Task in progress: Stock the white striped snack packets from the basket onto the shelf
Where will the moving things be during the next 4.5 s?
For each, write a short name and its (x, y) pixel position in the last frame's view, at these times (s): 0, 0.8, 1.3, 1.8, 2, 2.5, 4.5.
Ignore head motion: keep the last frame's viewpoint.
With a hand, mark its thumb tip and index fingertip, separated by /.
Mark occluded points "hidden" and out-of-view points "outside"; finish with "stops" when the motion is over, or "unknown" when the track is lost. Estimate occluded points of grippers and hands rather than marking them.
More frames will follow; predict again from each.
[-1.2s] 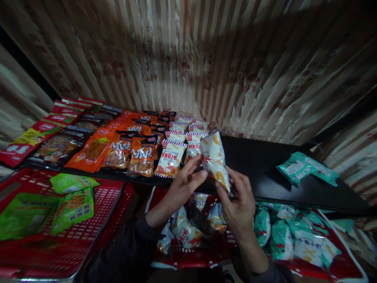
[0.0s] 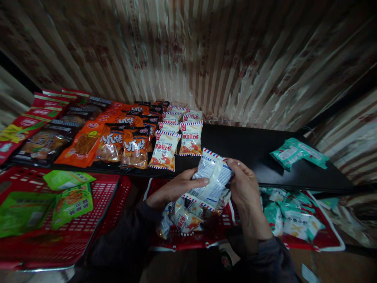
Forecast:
white striped snack packet: (211, 180) (213, 177) (196, 155) (205, 149) (207, 149) (210, 153) (200, 148)
left hand: (209, 182)/(213, 172) (209, 182)/(213, 171) (193, 156)/(197, 149) (197, 160)/(198, 146) (196, 159)/(201, 147) (201, 168)/(198, 149) (192, 169)/(187, 153)
right hand: (227, 159)/(225, 162) (232, 155)/(228, 155) (205, 171)/(204, 160) (201, 171)/(211, 152) (207, 168)/(213, 152) (216, 164)/(214, 158) (204, 160)/(206, 153)

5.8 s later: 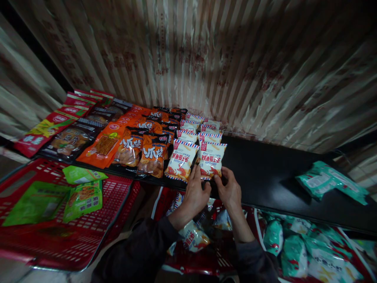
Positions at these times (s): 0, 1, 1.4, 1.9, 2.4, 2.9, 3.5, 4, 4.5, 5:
left hand: (206, 183)/(200, 165) (207, 182)/(203, 162) (208, 182)/(203, 162) (207, 183)/(202, 163) (207, 183)/(202, 163) (207, 183)/(202, 163) (221, 210)/(227, 209) (206, 224)/(207, 225) (209, 190)/(210, 188) (206, 182)/(202, 164)
right hand: (217, 175)/(219, 168) (216, 174)/(221, 164) (216, 175)/(219, 164) (216, 175)/(219, 165) (216, 176)/(219, 166) (215, 176)/(220, 165) (238, 179)/(239, 171) (217, 207)/(213, 207) (224, 182)/(224, 172) (217, 174)/(223, 162)

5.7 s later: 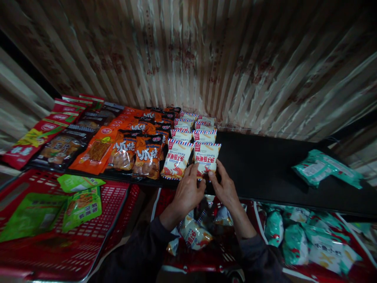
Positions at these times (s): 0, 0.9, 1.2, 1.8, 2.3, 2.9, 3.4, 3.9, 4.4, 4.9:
white striped snack packet: (224, 215) (224, 215) (224, 215) (226, 214) (224, 212) (219, 207) (231, 187) (229, 183) (240, 200) (239, 200)
left hand: (202, 180)/(199, 164) (202, 220)/(203, 220) (205, 223)/(208, 223) (215, 229)/(218, 205) (216, 223)/(218, 213) (214, 191)/(209, 194) (214, 169)/(212, 167) (223, 178)/(219, 166) (228, 189)/(223, 178) (227, 184)/(224, 177)
right hand: (210, 172)/(215, 159) (220, 209)/(216, 211) (233, 220)/(224, 207) (226, 220)/(219, 199) (221, 211)/(216, 204) (224, 214)/(213, 189) (225, 192)/(217, 180) (222, 187)/(216, 175) (233, 181)/(229, 170) (234, 179)/(232, 172)

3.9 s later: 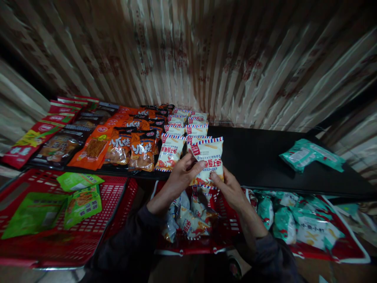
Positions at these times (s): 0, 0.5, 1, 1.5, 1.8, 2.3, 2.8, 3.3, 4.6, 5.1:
white striped snack packet: (208, 161) (216, 173) (215, 173) (218, 174) (214, 175) (207, 176) (199, 176) (186, 161) (199, 154) (199, 153)
left hand: (209, 163)/(208, 154) (215, 173)/(212, 165) (213, 169)/(212, 165) (212, 170)/(213, 166) (211, 167)/(210, 169) (208, 162)/(208, 163) (194, 155)/(192, 159) (173, 144)/(173, 148) (189, 147)/(187, 146) (187, 150)/(179, 142)
right hand: (211, 173)/(207, 164) (219, 166)/(218, 159) (221, 165)/(220, 159) (224, 163)/(224, 160) (221, 164)/(220, 160) (214, 167)/(214, 162) (209, 171)/(207, 161) (199, 175)/(202, 172) (219, 168)/(222, 169) (220, 181)/(223, 177)

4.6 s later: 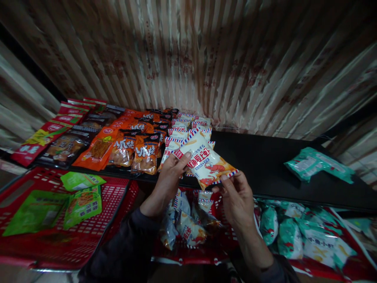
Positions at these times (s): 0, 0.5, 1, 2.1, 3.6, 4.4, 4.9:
white striped snack packet: (204, 160) (207, 159) (203, 165) (216, 186) (223, 185) (208, 164) (204, 159)
left hand: (193, 152)/(191, 150) (191, 155)/(183, 146) (194, 157)/(195, 151) (215, 183)/(220, 174) (220, 180)/(223, 182) (203, 162)/(205, 160) (197, 159)/(200, 157)
right hand: (222, 174)/(225, 175) (224, 188)/(227, 184) (205, 192)/(194, 189) (233, 171)/(232, 171) (244, 167)/(242, 172) (229, 173)/(232, 160) (223, 175)/(227, 164)

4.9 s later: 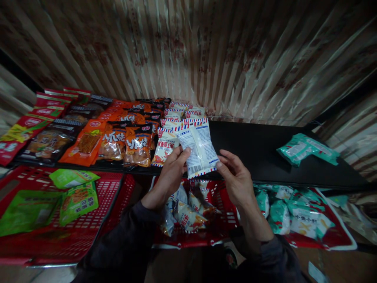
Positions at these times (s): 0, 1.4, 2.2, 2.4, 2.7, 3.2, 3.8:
white striped snack packet: (198, 149) (214, 144) (207, 150) (207, 151) (207, 151) (222, 169) (211, 175)
left hand: (190, 148)/(194, 146) (202, 160)/(206, 143) (200, 153)/(198, 145) (204, 157)/(199, 144) (207, 162)/(202, 145) (217, 176)/(220, 160) (208, 159)/(208, 157)
right hand: (217, 163)/(221, 152) (210, 174)/(221, 149) (216, 164)/(212, 156) (215, 164)/(210, 155) (219, 162)/(214, 155) (235, 154)/(230, 154) (220, 161)/(216, 157)

